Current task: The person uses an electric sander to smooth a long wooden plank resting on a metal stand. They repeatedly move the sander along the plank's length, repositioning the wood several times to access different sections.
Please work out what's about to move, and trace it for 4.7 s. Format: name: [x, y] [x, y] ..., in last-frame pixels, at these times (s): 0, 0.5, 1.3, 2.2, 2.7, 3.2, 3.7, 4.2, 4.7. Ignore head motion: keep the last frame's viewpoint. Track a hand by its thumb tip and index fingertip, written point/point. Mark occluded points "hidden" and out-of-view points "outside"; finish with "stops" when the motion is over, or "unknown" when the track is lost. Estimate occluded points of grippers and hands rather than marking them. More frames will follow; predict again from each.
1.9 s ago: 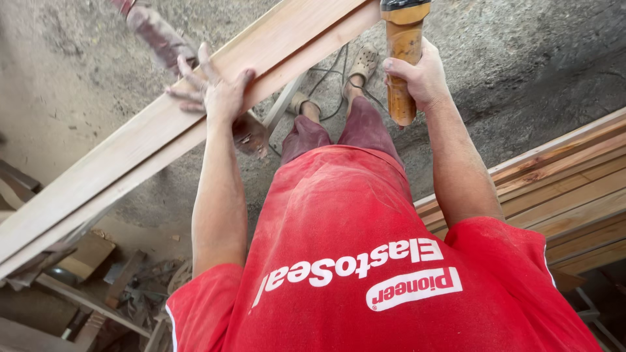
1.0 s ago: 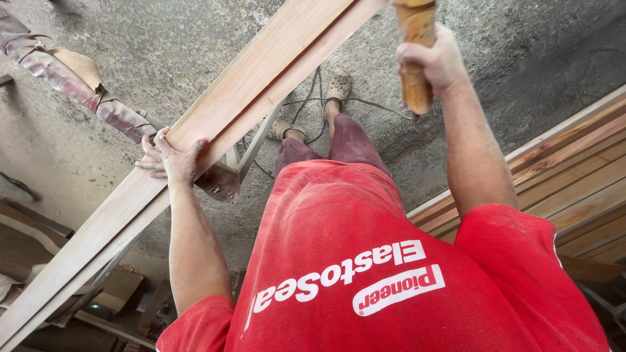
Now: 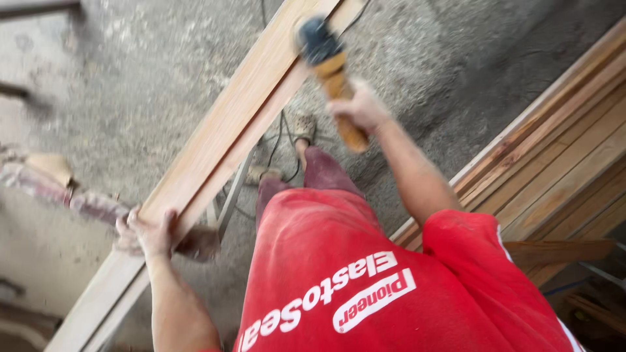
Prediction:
yellow and black electric sander: [334, 78] [356, 65] [357, 54] [352, 55] [345, 50] [255, 139] [315, 74] [307, 93] [331, 80]
right hand: [329, 109]/[332, 83] [343, 82]/[345, 69] [343, 53]/[343, 34] [343, 73]/[344, 61] [332, 61]/[332, 49] [261, 165]/[258, 145] [306, 90]/[308, 76] [302, 117]/[304, 97] [321, 87]/[321, 76]

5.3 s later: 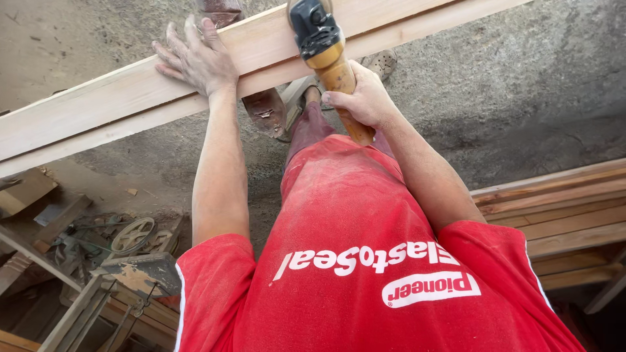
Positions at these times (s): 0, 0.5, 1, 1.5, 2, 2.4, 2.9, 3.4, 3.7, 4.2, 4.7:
yellow and black electric sander: [332, 66] [425, 36] [433, 40] [553, 26] [419, 43] [520, 38] [387, 60] [395, 65] [292, 79] [325, 69] [289, 87]
left hand: [208, 27]/[190, 22] [213, 22]/[206, 32] [210, 24]/[207, 38] [206, 25]/[198, 34] [203, 25]/[197, 38] [205, 28]/[198, 39] [211, 23]/[190, 14] [143, 73]/[98, 72] [149, 75]/[111, 72] [163, 76]/[118, 69] [279, 122]/[280, 110]
right hand: [326, 99]/[333, 77] [405, 50]/[413, 40] [414, 56]/[421, 44] [556, 14]/[548, 5] [404, 73]/[410, 58] [506, 35]/[509, 24] [376, 85]/[381, 68] [378, 84]/[385, 70] [286, 111]/[293, 90] [315, 93]/[324, 76] [286, 122]/[290, 96]

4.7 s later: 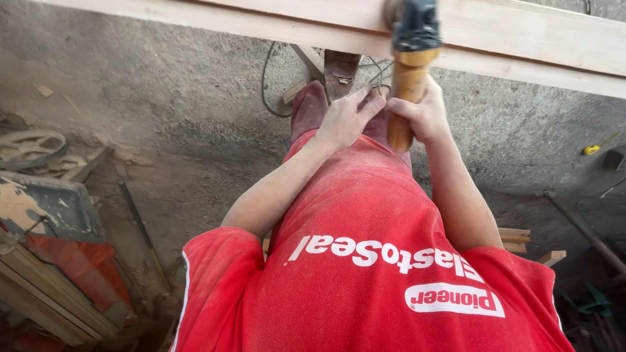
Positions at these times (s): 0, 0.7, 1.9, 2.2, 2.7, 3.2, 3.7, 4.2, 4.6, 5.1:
yellow and black electric sander: [411, 68] [430, 82] [484, 91] [505, 94] [369, 53] [519, 80] [477, 81] [573, 119] [617, 135] outside
left hand: [380, 98]/[368, 85] [436, 98]/[429, 107] [490, 106]/[472, 114] [505, 105]/[468, 118] outside [333, 8]/outside [390, 26]/outside [390, 23]/outside [383, 7]/outside [423, 36]/outside
right hand: [392, 101]/[398, 77] [417, 109]/[421, 87] [471, 121]/[474, 101] [487, 115]/[486, 101] [361, 87]/[370, 62] [500, 89]/[502, 81] [455, 106]/[461, 88] [559, 122]/[557, 114] [611, 133]/[610, 120] [612, 142]/[608, 129]

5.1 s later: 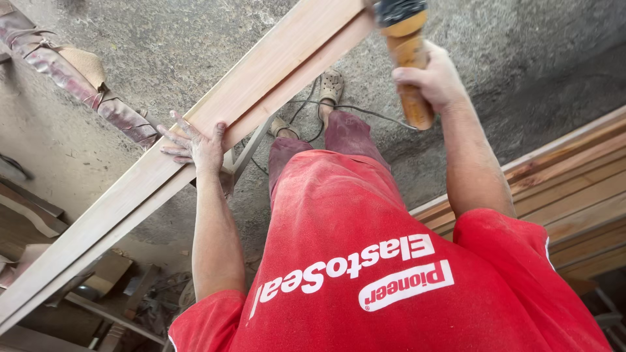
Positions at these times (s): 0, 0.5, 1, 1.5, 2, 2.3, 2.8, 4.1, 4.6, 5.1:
yellow and black electric sander: [407, 47] [367, 67] [475, 13] [340, 45] [309, 77] [279, 101] [278, 124] [260, 137] [295, 150] [343, 167]
long pale wooden plank: [186, 145] [186, 145] [186, 145] [186, 145] [186, 145] [186, 145] [181, 152] [168, 149] [158, 127] [165, 148]
left hand: [225, 124]/[174, 114] [233, 125]/[174, 111] [257, 122]/[223, 100] [354, 155]/[358, 151] [201, 180]/[156, 161] [180, 178]/[133, 147] [178, 175]/[150, 154] [162, 185]/[144, 158] [140, 149]/[138, 142] unknown
right hand: [394, 75]/[399, 54] [362, 97]/[366, 75] [451, 43]/[449, 30] [339, 73]/[330, 66] [308, 89]/[300, 84] [280, 109]/[277, 104] [277, 135]/[274, 119] [254, 149]/[252, 121] [297, 166]/[292, 136] [340, 181]/[335, 154]

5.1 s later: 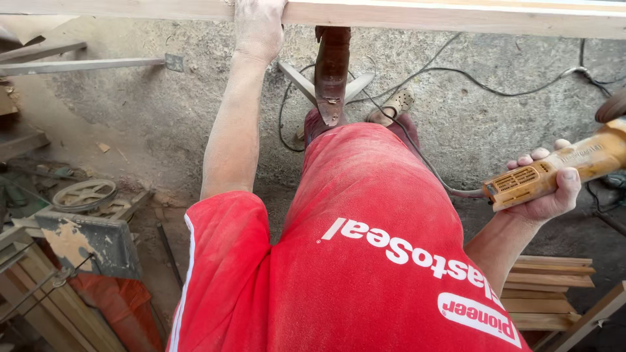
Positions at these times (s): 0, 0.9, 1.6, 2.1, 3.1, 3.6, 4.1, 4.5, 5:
yellow and black electric sander: [575, 162] [573, 147] outside [610, 137] [497, 73] [518, 63] [496, 68] [530, 24] outside
long pale wooden plank: [333, 23] [316, 66] [346, 55] outside outside outside outside outside outside
right hand: [565, 171]/[559, 148] [591, 152]/[580, 125] outside [606, 137]/[587, 132] [493, 78]/[482, 73] [514, 62]/[501, 56] [494, 70]/[482, 64] [531, 29]/[513, 29] outside

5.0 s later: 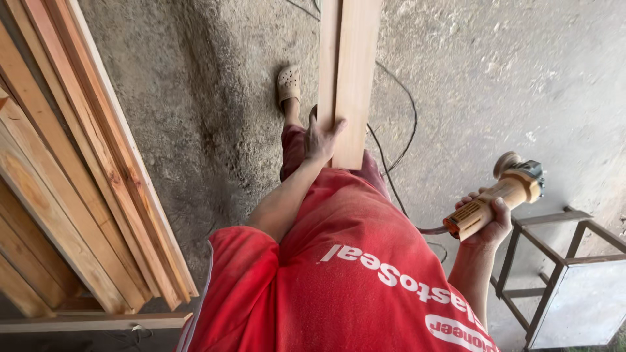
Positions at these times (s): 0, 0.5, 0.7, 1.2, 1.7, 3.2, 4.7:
yellow and black electric sander: [503, 197] [477, 144] [463, 133] [410, 96] [389, 30] outside outside
long pale wooden plank: [350, 22] outside outside outside outside outside outside
left hand: [347, 120]/[316, 108] [317, 112]/[291, 98] [292, 104]/[271, 91] [218, 69]/[202, 48] [158, 15]/outside outside outside
right hand: [498, 200]/[485, 189] [468, 152]/[458, 147] [455, 135]/[443, 135] [401, 97]/[390, 100] [373, 35]/[371, 44] outside outside

